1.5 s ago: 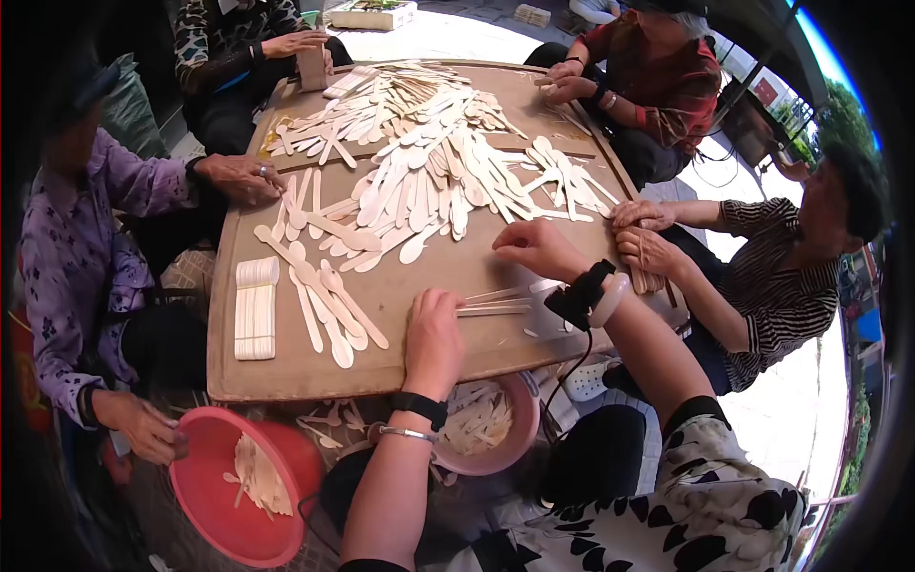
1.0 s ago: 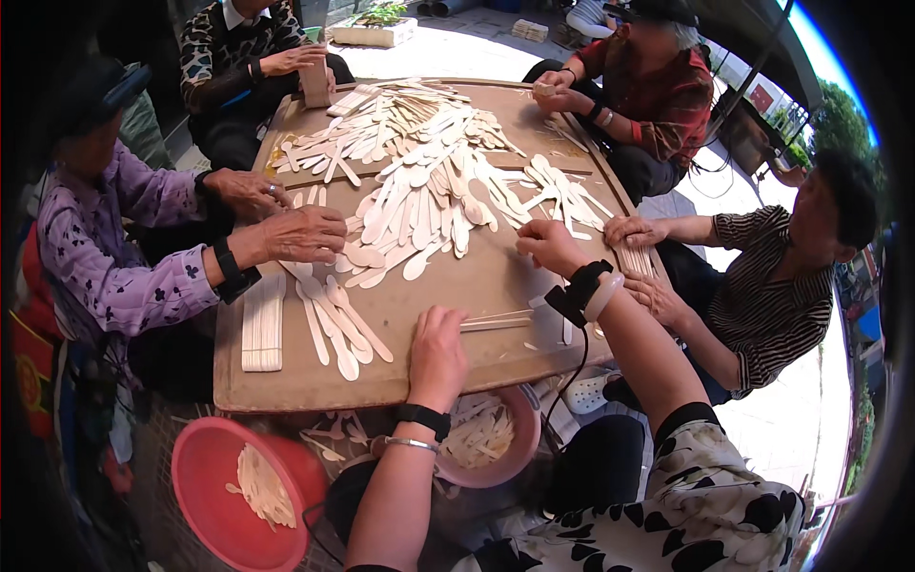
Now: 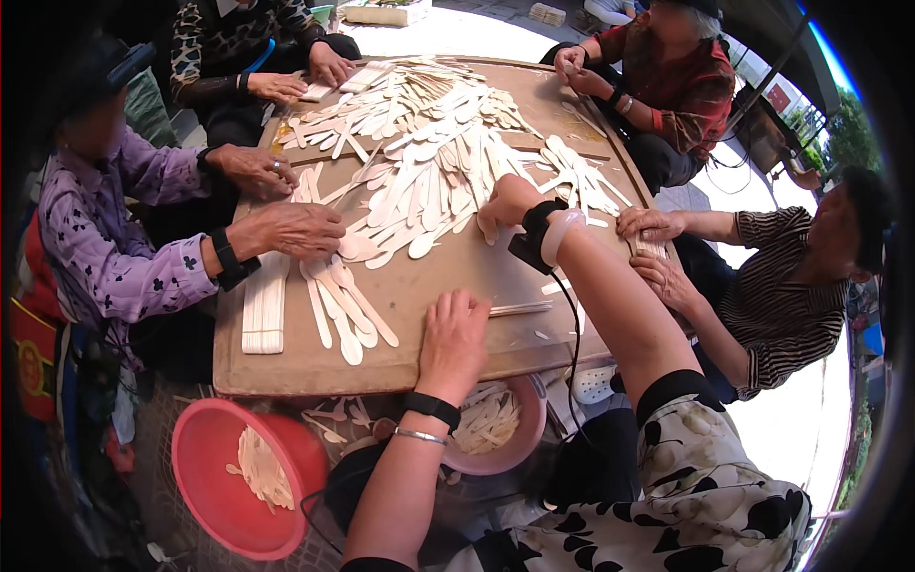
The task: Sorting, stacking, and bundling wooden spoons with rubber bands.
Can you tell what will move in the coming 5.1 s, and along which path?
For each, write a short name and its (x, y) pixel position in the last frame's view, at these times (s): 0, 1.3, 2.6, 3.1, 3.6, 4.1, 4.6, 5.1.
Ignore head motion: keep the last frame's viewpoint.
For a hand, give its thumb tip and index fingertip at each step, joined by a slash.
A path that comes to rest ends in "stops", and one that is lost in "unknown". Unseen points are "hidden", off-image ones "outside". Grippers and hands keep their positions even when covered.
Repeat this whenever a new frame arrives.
wooden spoon: hidden hidden (502, 237) (514, 224) (513, 291) hidden hidden hidden
wooden spoon: hidden hidden hidden hidden hidden (514, 191) (433, 260) hidden
wooden spoon: hidden hidden hidden hidden hidden (540, 185) (516, 238) (516, 235)
right hand: (494, 235)/(501, 221) (542, 222)/(540, 228) (508, 238)/(513, 233) (517, 219)/(512, 209) (513, 285)/(514, 283) (527, 223)/(537, 227) (444, 278)/(459, 275) (542, 253)/(545, 239)

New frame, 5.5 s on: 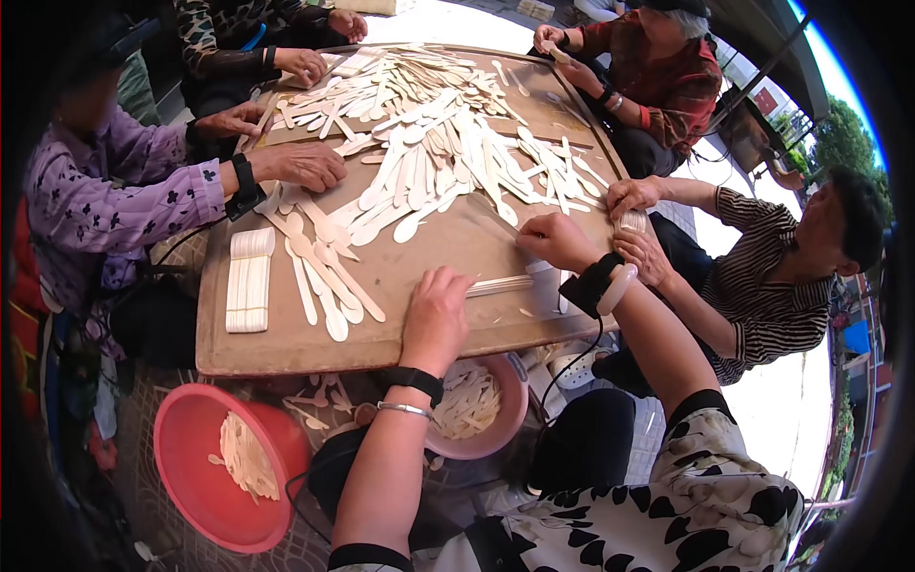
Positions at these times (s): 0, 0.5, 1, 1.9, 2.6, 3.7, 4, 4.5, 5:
wooden spoon: (512, 222) (498, 228) (500, 326) hidden hidden hidden hidden hidden hidden
wooden spoon: hidden hidden hidden (482, 240) (480, 236) (487, 272) (480, 262) hidden hidden
right hand: (524, 237)/(523, 237) (521, 247)/(528, 255) (537, 326)/(537, 325) (500, 210)/(496, 207) (479, 231)/(476, 226) (499, 267)/(510, 265) (499, 276)/(500, 270) (406, 226)/(385, 183) (513, 238)/(505, 217)

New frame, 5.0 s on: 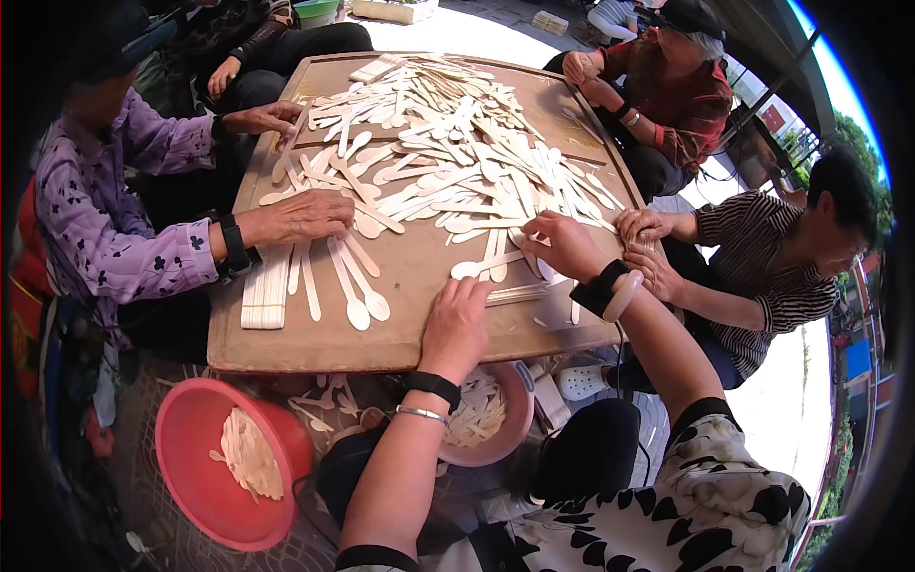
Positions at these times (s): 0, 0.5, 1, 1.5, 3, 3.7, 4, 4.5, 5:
wooden spoon: (489, 263) (479, 212) (492, 244) hidden hidden hidden hidden hidden hidden
wooden spoon: hidden hidden hidden (487, 209) (498, 191) (509, 254) (506, 275) hidden hidden
wooden spoon: hidden hidden hidden hidden hidden hidden (470, 210) (464, 231) (503, 273)
right hand: (527, 249)/(521, 228) (508, 218)/(512, 217) (522, 256)/(517, 256) (504, 201)/(497, 197) (497, 194)/(501, 193) (537, 240)/(532, 243) (523, 251)/(521, 251) (471, 225)/(473, 223) (483, 256)/(475, 252)

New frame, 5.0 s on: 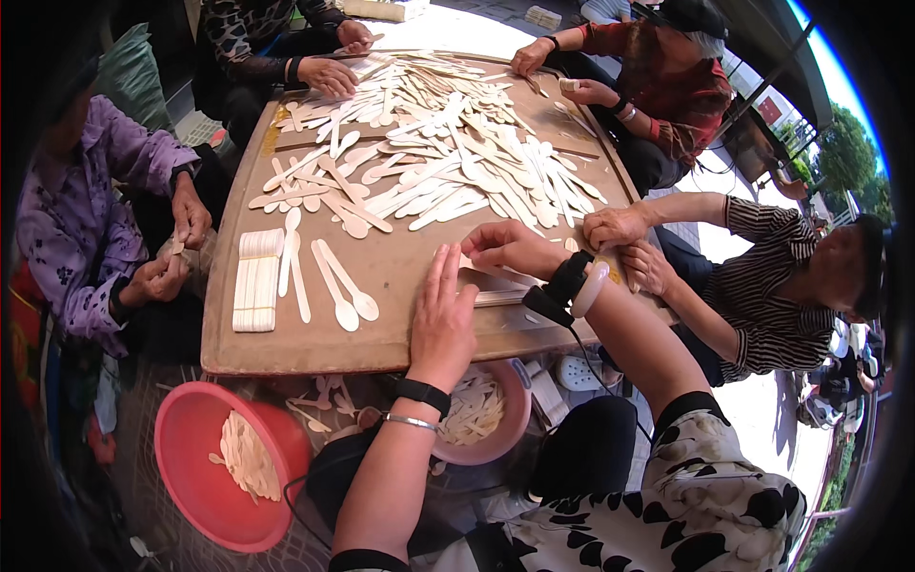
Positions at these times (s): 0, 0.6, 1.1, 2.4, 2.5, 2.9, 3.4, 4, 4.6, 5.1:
wooden spoon: hidden (515, 208) (536, 214) hidden hidden hidden hidden hidden hidden hidden
wooden spoon: hidden hidden hidden (522, 199) (528, 208) (486, 281) hidden hidden hidden hidden
wooden spoon: hidden hidden hidden hidden hidden hidden hidden (505, 208) (525, 262) (497, 277)
right hand: (474, 256)/(466, 252) (527, 221)/(532, 217) (553, 208)/(546, 206) (539, 233)/(542, 235) (540, 236)/(542, 237) (524, 277)/(521, 282) (449, 212)/(448, 208) (496, 235)/(497, 232) (528, 270)/(523, 263) (522, 278)/(516, 271)

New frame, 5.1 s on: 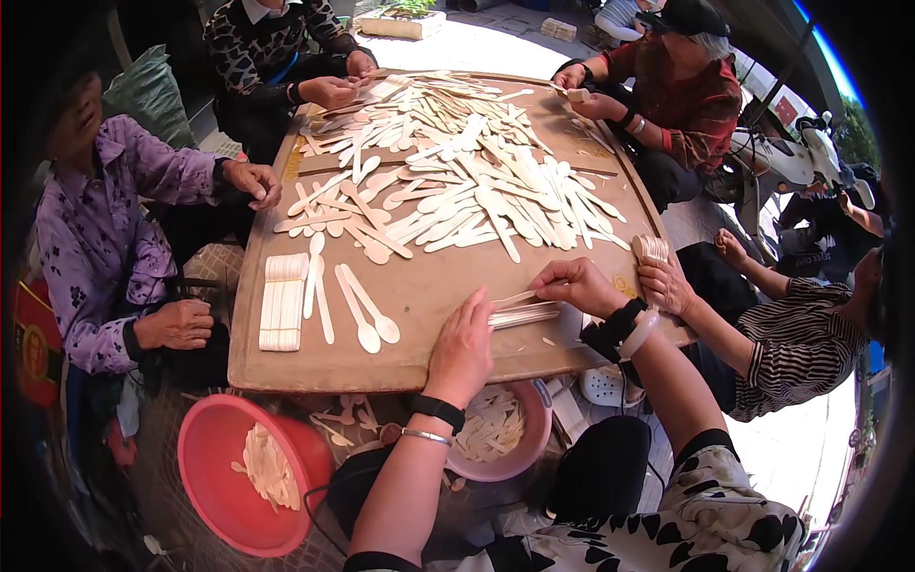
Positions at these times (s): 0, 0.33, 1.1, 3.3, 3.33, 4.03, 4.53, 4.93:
wooden spoon: hidden hidden hidden (498, 206) (496, 207) (520, 261) (512, 273) (519, 285)
right hand: (539, 298)/(533, 291) (506, 246)/(513, 237) (522, 251)/(520, 251) (520, 216)/(519, 215) (521, 215)/(519, 214) (541, 225)/(537, 226) (554, 254)/(550, 252) (562, 268)/(557, 268)

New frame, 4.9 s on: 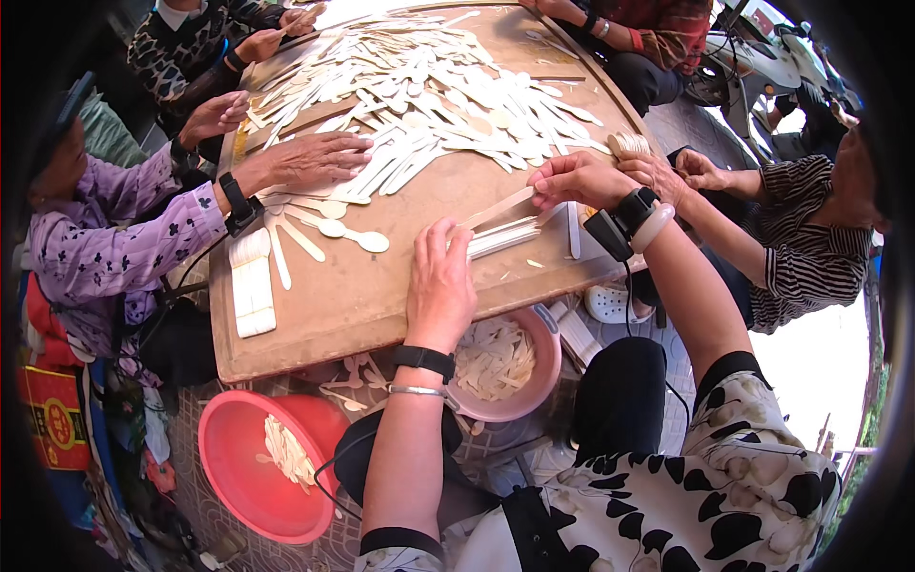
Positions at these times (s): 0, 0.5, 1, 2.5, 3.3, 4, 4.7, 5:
wooden spoon: hidden hidden (492, 154) (502, 178) hidden hidden hidden hidden
wooden spoon: hidden hidden hidden hidden hidden (479, 161) (219, 432) hidden
right hand: (538, 183)/(533, 184) (505, 179)/(503, 181) (506, 143)/(504, 141) (531, 173)/(527, 170) (485, 153)/(488, 151) (517, 169)/(517, 168) (357, 195)/(356, 189) (443, 151)/(437, 146)

